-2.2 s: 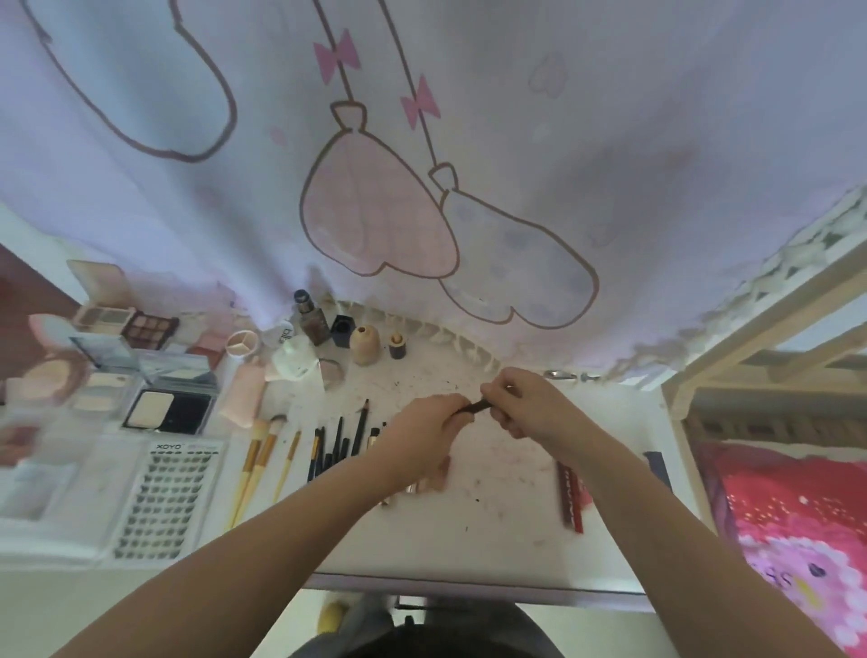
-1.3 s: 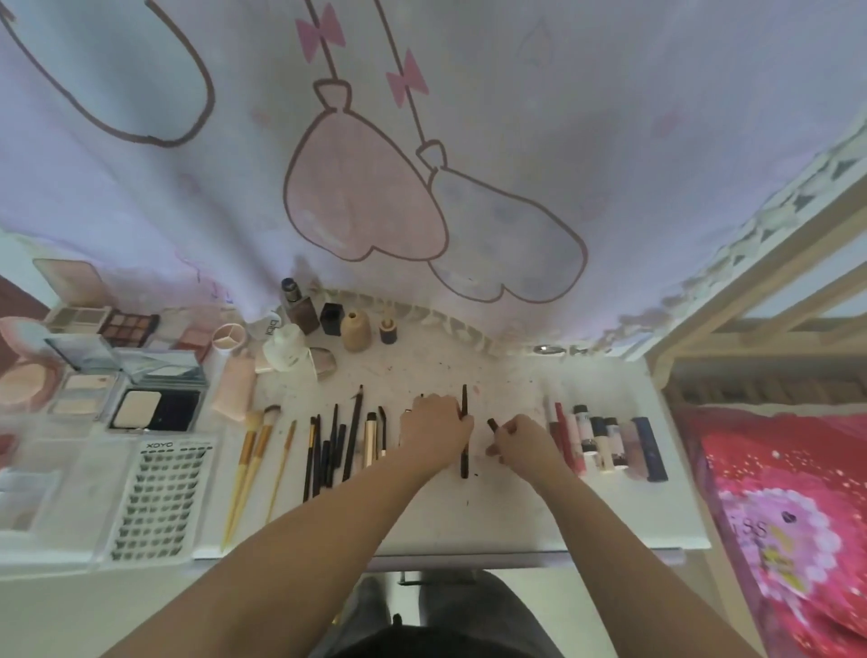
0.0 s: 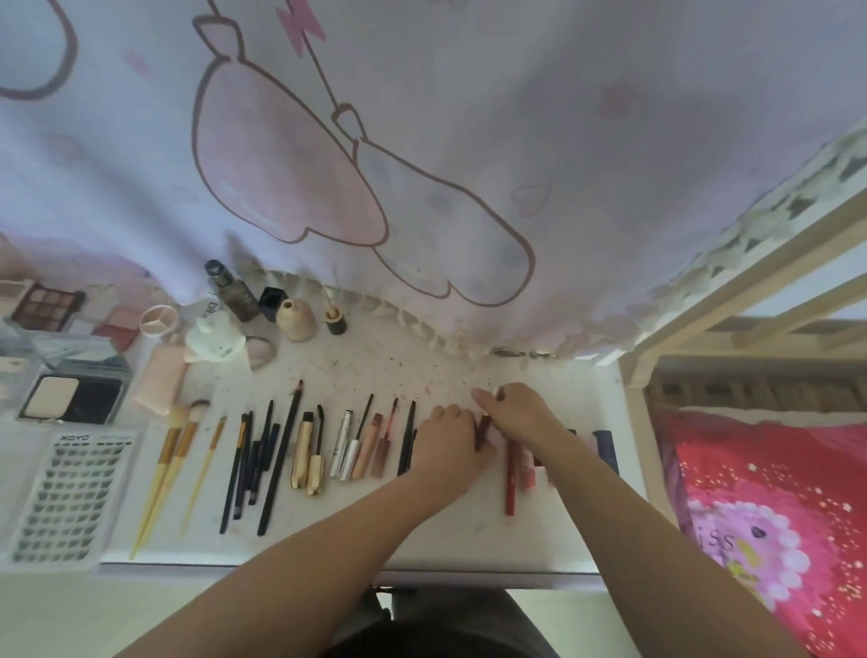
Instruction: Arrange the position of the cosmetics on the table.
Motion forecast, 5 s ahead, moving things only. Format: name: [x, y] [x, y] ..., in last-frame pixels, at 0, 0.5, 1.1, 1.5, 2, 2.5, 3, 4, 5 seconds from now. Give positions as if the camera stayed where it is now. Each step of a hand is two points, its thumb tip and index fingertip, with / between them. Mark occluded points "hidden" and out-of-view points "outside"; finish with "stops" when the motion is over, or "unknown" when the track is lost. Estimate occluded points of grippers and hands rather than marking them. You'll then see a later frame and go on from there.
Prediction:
slim maroon lip gloss tube: [481, 433] [346, 413] [298, 453] [333, 444] [337, 432] [344, 426] [324, 408] [418, 467] [410, 433]
white-handled lip gloss wand: hidden [409, 385] [373, 436] [396, 438] [394, 430] [397, 429] [457, 425] [432, 437] [442, 429]
red liner pen: [511, 478] [511, 478] [511, 478] [511, 478] [511, 478] [511, 478] [511, 478] [511, 478] [457, 449]
left hand: [484, 432]/[469, 429] [396, 382]/[386, 404] [379, 404]/[370, 412] [396, 403]/[390, 410] [396, 396]/[386, 404] [392, 398]/[387, 401] [346, 396]/[344, 404] [434, 403]/[417, 396] [471, 426]/[456, 445]
right hand: [474, 389]/[491, 416] [411, 361]/[411, 372] [394, 393]/[397, 406] [423, 371]/[425, 419] [413, 375]/[415, 404] [419, 386]/[419, 399] [494, 403]/[494, 409] [441, 443]/[452, 457] [470, 392]/[474, 410]

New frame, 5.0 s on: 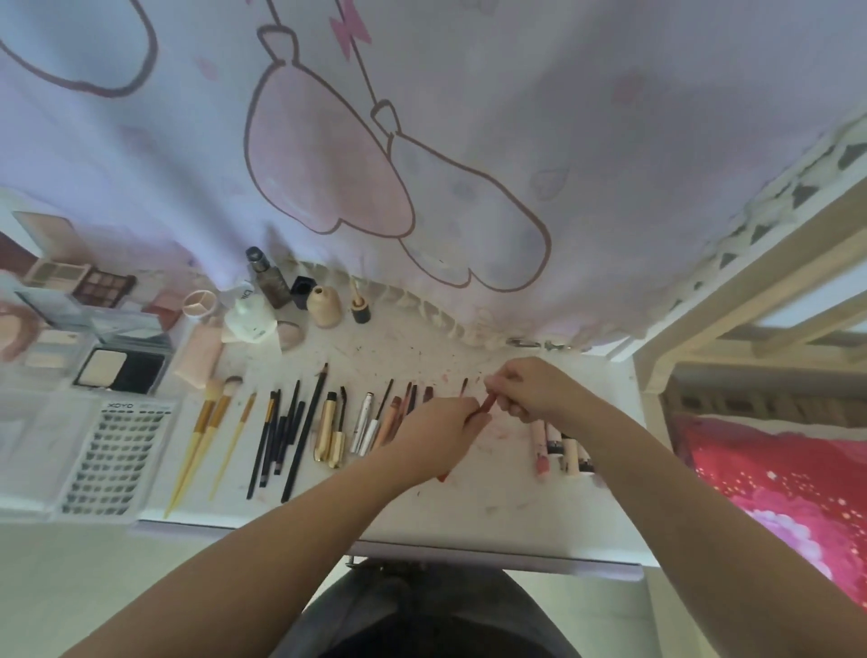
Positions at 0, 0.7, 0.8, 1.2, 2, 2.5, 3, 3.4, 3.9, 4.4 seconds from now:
red liner pen: [473, 426] [468, 451] [470, 444] [453, 435] [445, 451] stops
red pen cap: hidden [503, 438] [503, 439] [470, 434] [453, 437] stops
slim pink lipstick: [539, 446] [539, 446] [539, 446] [539, 446] [516, 416] [496, 391] [489, 389] [463, 380] [483, 365] [479, 371]
translucent pink lipstick cap: hidden hidden hidden hidden hidden hidden hidden [548, 364] [518, 369] [508, 371]
left hand: [486, 408]/[471, 425] [476, 424]/[460, 446] [479, 413]/[461, 429] [461, 403]/[443, 404] [527, 414]/[511, 401] [494, 387]/[485, 403] [491, 388]/[477, 396] [451, 384]/[447, 395] [487, 370]/[480, 366] [482, 376]/[478, 356]
right hand: [486, 375]/[489, 392] [505, 441]/[502, 434] [502, 435]/[501, 439] [469, 426]/[475, 435] [514, 380]/[534, 409] [502, 357]/[509, 396] [504, 369]/[507, 400] [543, 366]/[537, 375] [511, 360]/[509, 364] [507, 368]/[507, 363]

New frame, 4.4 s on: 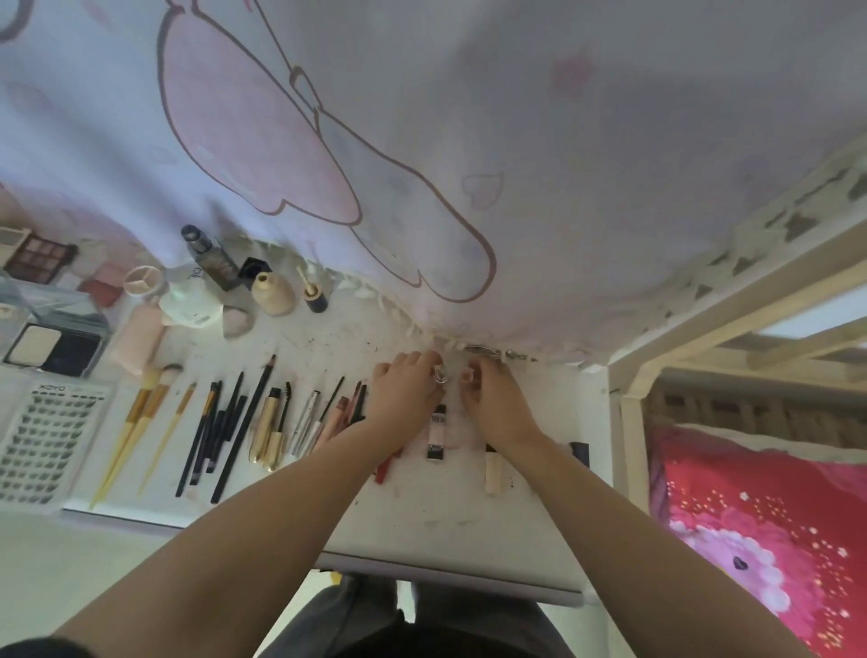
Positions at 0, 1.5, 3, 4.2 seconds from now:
pink lip tint bottle: [436, 436] [411, 429] [397, 417] [428, 413]
black applicator cap: hidden [435, 431] [486, 426] [450, 415]
left hand: [440, 379]/[439, 357] [422, 433]/[421, 439] [401, 429]/[400, 415] [462, 460]/[452, 457]
right hand: [466, 374]/[469, 367] [428, 417]/[425, 425] [489, 434]/[482, 417] [477, 418]/[497, 420]

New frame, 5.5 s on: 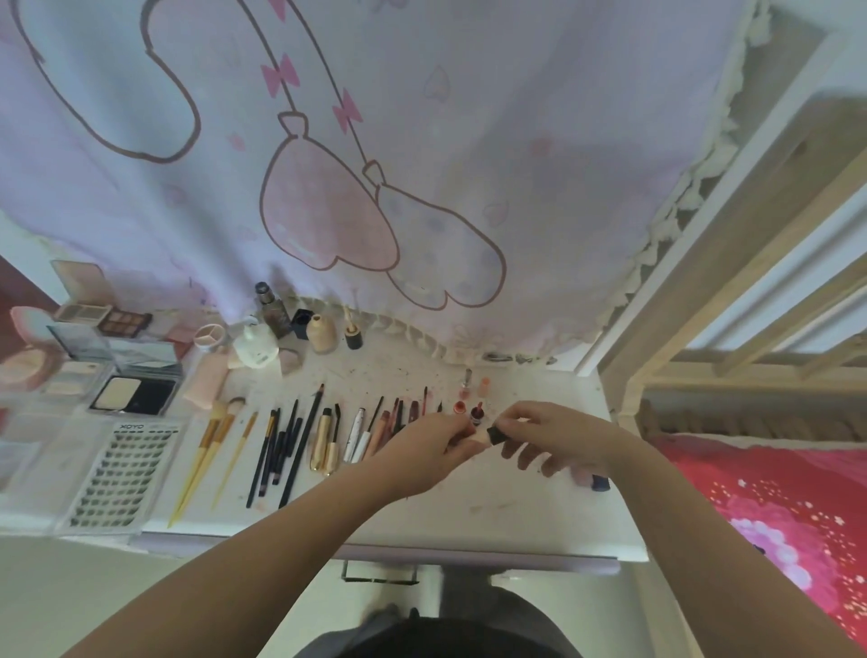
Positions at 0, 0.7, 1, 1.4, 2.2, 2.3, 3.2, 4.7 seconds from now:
beige lip tint tube: [474, 438] [451, 441] stops
black applicator cap: [497, 434] [533, 427] [495, 450] [470, 445] stops
pink lip tint bottle: [549, 457] [549, 457] [549, 457] [549, 457] [541, 436] [541, 433] [530, 494] [522, 391]
black applicator cap: hidden hidden hidden hidden hidden hidden [548, 490] [543, 390]
left hand: [483, 440]/[474, 445] [459, 444]/[449, 449] [452, 448]/[445, 435] [449, 443]/[441, 433] [543, 446]/[526, 446] [536, 436]/[520, 442] [535, 494]/[532, 493] [523, 409]/[506, 391]
right hand: [493, 418]/[492, 433] [534, 431]/[528, 426] [491, 456]/[490, 448] [468, 450]/[468, 442] [531, 419]/[542, 429] [533, 408]/[547, 428] [533, 472]/[549, 496] [562, 397]/[553, 388]

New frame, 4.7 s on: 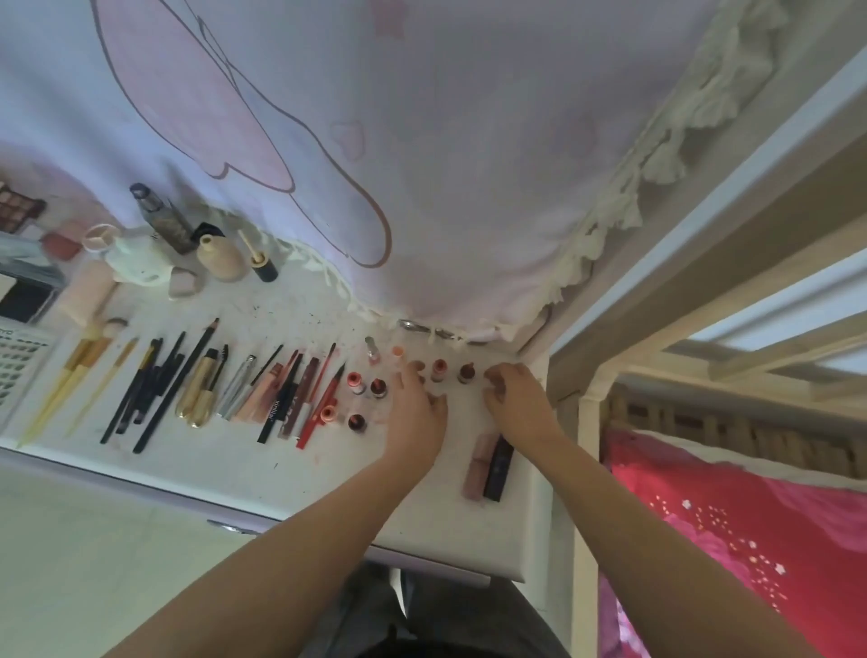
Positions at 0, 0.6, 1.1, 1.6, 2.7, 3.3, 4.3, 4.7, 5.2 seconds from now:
frosted mauve lip gloss tube: [478, 468] [478, 468] [413, 456] [409, 462] [407, 485] [421, 429] [424, 399] stops
frosted pink applicator cap: hidden hidden hidden hidden [464, 465] [489, 425] [447, 401] stops
dark navy square lipstick: [499, 469] [499, 469] [499, 469] [499, 469] [499, 469] [499, 469] [499, 469] [450, 479] [359, 465]
left hand: [438, 391]/[427, 366] [448, 446]/[435, 436] [423, 449]/[428, 466] [424, 461]/[423, 455] [423, 455]/[428, 496] [432, 439]/[430, 423] [440, 449]/[435, 441] [459, 475]/[451, 473] [383, 463]/[371, 474]
right hand: [489, 385]/[486, 370] [473, 413]/[478, 425] [416, 428]/[423, 450] [415, 441]/[422, 438] [449, 467]/[452, 459] [478, 418]/[477, 413] [494, 412]/[513, 422] [459, 444]/[463, 472] [482, 409]/[475, 425]

